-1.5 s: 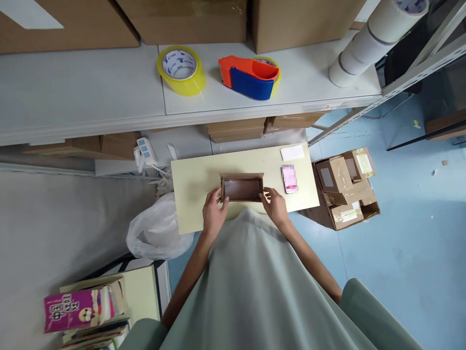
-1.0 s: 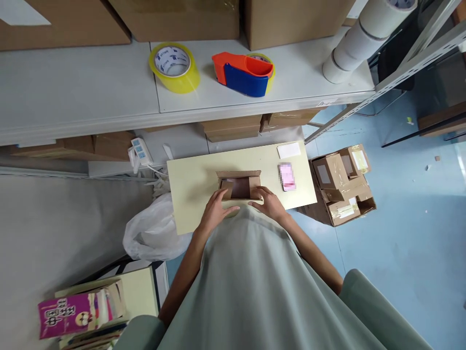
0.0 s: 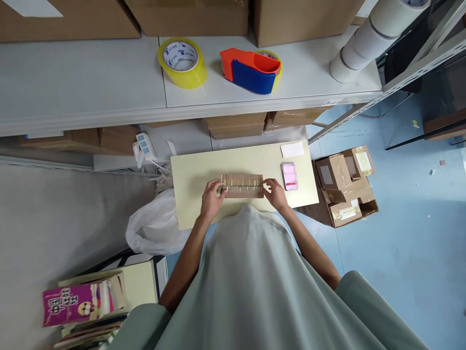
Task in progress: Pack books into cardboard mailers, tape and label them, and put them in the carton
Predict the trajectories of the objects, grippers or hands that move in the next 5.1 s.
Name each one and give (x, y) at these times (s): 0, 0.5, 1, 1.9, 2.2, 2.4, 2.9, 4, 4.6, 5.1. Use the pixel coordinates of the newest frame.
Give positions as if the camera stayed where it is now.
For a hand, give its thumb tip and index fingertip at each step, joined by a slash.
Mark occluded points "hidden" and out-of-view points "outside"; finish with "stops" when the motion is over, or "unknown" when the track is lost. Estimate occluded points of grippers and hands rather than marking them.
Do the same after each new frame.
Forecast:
orange and blue tape dispenser: (252, 71) (252, 71) (252, 71) (247, 104) (245, 161) (244, 178) (241, 197) (255, 210) (258, 189) (241, 183)
left hand: (225, 189)/(225, 184) (229, 191)/(229, 186) (218, 164)/(223, 155) (193, 161)/(195, 145) (198, 190)/(194, 173) (204, 201)/(198, 183) (204, 209)/(209, 205) (225, 211)/(231, 207) (217, 190)/(221, 189) unknown
right hand: (263, 187)/(260, 183) (268, 185)/(266, 183) (266, 146)/(266, 140) (245, 121)/(252, 105) (242, 175)/(249, 163) (243, 191)/(248, 181) (244, 210)/(244, 199) (254, 217)/(269, 208) (252, 194)/(272, 191) (235, 187)/(253, 186)

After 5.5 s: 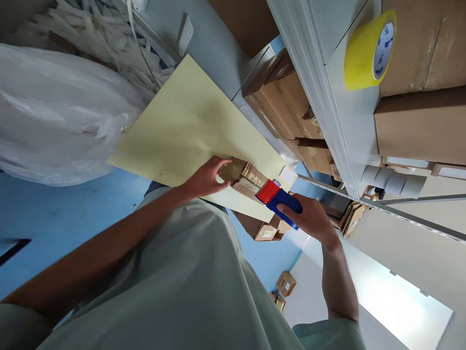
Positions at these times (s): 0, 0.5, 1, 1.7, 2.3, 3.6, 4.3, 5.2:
small cardboard mailer box: (245, 180) (249, 181) (248, 183) (247, 186) (241, 182) (241, 182) (234, 169) (237, 177)
orange and blue tape dispenser: (279, 200) (281, 202) (270, 199) (276, 209) (271, 207) hidden hidden (250, 209)
left hand: (230, 180)/(232, 162) (238, 180)/(246, 173) (235, 182)/(240, 169) (237, 170)/(235, 168) (228, 169)/(223, 167) (229, 171)/(225, 173) (202, 171)/(209, 165) (258, 184)/(258, 169)
right hand: (276, 203)/(288, 212) (279, 205)/(290, 213) (267, 200)/(273, 202) (275, 212)/(278, 214) (270, 209)/(272, 209) unknown

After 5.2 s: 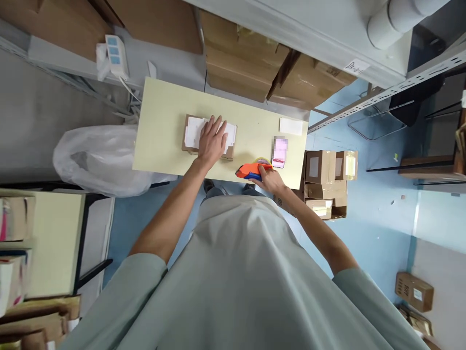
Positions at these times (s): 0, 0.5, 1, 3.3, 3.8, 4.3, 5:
small cardboard mailer box: (209, 138) (210, 139) (209, 141) (208, 146) (208, 145) (203, 147) (212, 144)
orange and blue tape dispenser: (253, 172) (250, 159) (246, 161) (231, 158) (235, 137) (233, 161) (249, 151)
left hand: (229, 133)/(229, 122) (232, 134)/(234, 124) (231, 138)/(235, 129) (223, 147)/(227, 137) (224, 147)/(229, 138) (222, 141)/(219, 133) (231, 155)/(231, 146)
right hand: (250, 180)/(258, 168) (245, 169)/(253, 161) (241, 171)/(247, 162) (239, 160)/(237, 161) (243, 137)/(241, 136) (245, 161)/(240, 160) (261, 152)/(258, 152)

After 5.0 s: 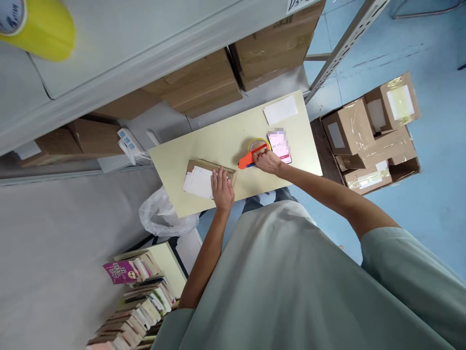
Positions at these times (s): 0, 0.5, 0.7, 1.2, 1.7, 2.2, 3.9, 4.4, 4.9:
small cardboard mailer box: (210, 181) (208, 181) (205, 184) (206, 188) (207, 187) (209, 188) (207, 187) (207, 174) (209, 169)
orange and blue tape dispenser: (253, 156) (241, 160) (239, 173) (237, 180) (234, 152) (226, 148) outside stops
left hand: (230, 180)/(228, 169) (220, 179)/(214, 165) (201, 167)/(193, 160) (219, 175)/(222, 168) (226, 175)/(222, 168) (223, 176)/(224, 168) (222, 208)/(217, 206) (194, 189)/(195, 188) (199, 171)/(194, 173)
right hand: (259, 158)/(258, 157) (247, 163)/(246, 162) (245, 175)/(241, 174) (243, 183)/(240, 182) (238, 157)/(236, 154) (222, 162)/(224, 157) (225, 166)/(218, 163) (226, 175)/(225, 169) (213, 169)/(226, 165)

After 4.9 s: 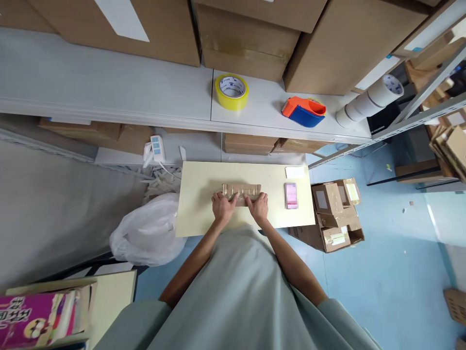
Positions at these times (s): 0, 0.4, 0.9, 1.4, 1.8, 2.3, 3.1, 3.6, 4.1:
white shipping label: (295, 172) (295, 172) (295, 172) (295, 172) (295, 172) (295, 172) (297, 171) (304, 169) (310, 171)
left hand: (236, 193)/(226, 194) (222, 193)/(224, 200) (226, 201)/(229, 199) (220, 195)/(222, 191) (263, 184)/(263, 183) (283, 177)/(280, 170) (293, 168)/(290, 169) (305, 165)/(303, 167) (297, 177)/(300, 170)
right hand: (248, 195)/(256, 195) (259, 193)/(258, 197) (261, 200)/(261, 197) (275, 198)/(273, 194) (297, 188)/(294, 186) (302, 176)/(300, 174) (305, 172)/(303, 172) (306, 171)/(303, 169) (318, 171)/(314, 176)

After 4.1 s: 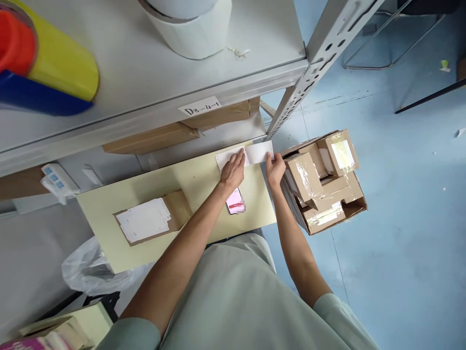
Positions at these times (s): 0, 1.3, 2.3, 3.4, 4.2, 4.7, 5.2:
white shipping label: (258, 153) (236, 216) (12, 344) outside outside outside (29, 324)
left hand: (241, 168)/(246, 152) (213, 242)/(221, 244) outside outside (5, 298)/(13, 293) unknown
right hand: (269, 151)/(268, 157) (256, 215)/(262, 224) (23, 343)/(94, 322) outside outside outside (41, 348)/(55, 338)

